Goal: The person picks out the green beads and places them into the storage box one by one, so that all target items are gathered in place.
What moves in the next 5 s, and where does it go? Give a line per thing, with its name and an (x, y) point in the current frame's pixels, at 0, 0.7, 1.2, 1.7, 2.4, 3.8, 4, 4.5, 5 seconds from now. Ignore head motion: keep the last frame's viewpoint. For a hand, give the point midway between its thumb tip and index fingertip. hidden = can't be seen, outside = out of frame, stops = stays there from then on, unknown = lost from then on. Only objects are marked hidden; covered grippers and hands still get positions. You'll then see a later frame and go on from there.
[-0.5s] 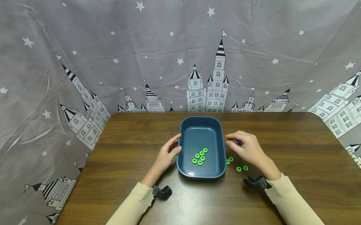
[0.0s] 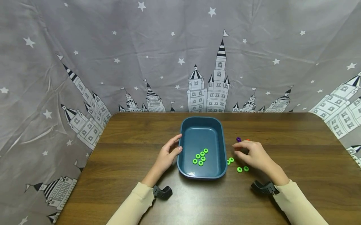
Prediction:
green ring bead: (231, 159) (231, 159) (231, 159) (231, 158) (231, 157) (231, 147) (230, 145) (220, 143) (208, 147)
right hand: (227, 149) (225, 157) (224, 158) (224, 157) (224, 157) (223, 147) (222, 145) (212, 143) (199, 147)

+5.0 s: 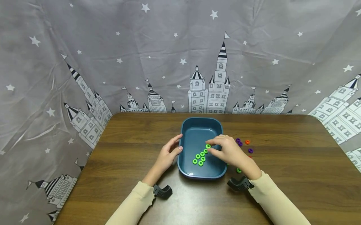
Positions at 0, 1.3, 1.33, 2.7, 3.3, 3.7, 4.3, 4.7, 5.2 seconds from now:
green ring bead: (208, 146) (199, 154) (200, 154) (200, 159) stops
right hand: (200, 146) (191, 154) (191, 154) (194, 158) (192, 153) (206, 144) (225, 148) (233, 158) (236, 164)

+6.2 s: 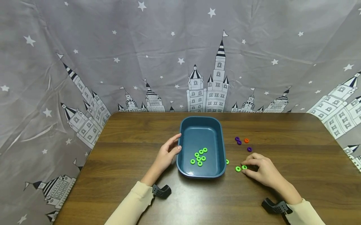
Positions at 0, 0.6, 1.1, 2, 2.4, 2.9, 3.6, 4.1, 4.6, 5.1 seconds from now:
green ring bead: (244, 167) (245, 163) (240, 155) (214, 144) (206, 146) (204, 152) (206, 154) stops
right hand: (234, 168) (235, 163) (232, 155) (205, 145) (197, 147) (197, 154) (198, 156) (197, 153) (195, 151) (212, 143)

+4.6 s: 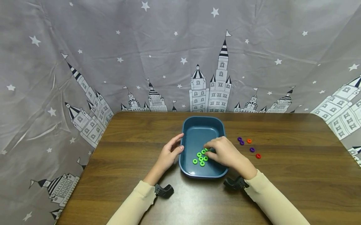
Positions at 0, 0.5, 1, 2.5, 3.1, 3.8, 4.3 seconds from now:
green ring bead: (240, 169) (240, 169) (240, 169) (241, 166) (238, 156) (231, 141) (219, 138)
right hand: (198, 151) (214, 143) (227, 155) (231, 167) (230, 157) (222, 142) (211, 138)

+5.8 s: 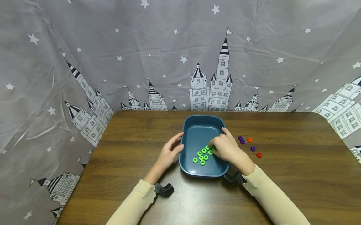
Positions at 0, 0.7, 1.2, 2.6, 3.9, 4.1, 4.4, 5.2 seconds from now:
green ring bead: (230, 161) (230, 161) (230, 161) (230, 161) (232, 140) (226, 135) (210, 133) (196, 141)
right hand: (205, 150) (202, 146) (214, 142) (222, 160) (224, 141) (217, 136) (202, 135) (188, 141)

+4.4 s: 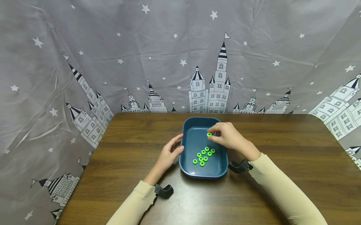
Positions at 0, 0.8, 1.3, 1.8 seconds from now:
green ring bead: (209, 134) (195, 142) stops
right hand: (201, 136) (187, 142) stops

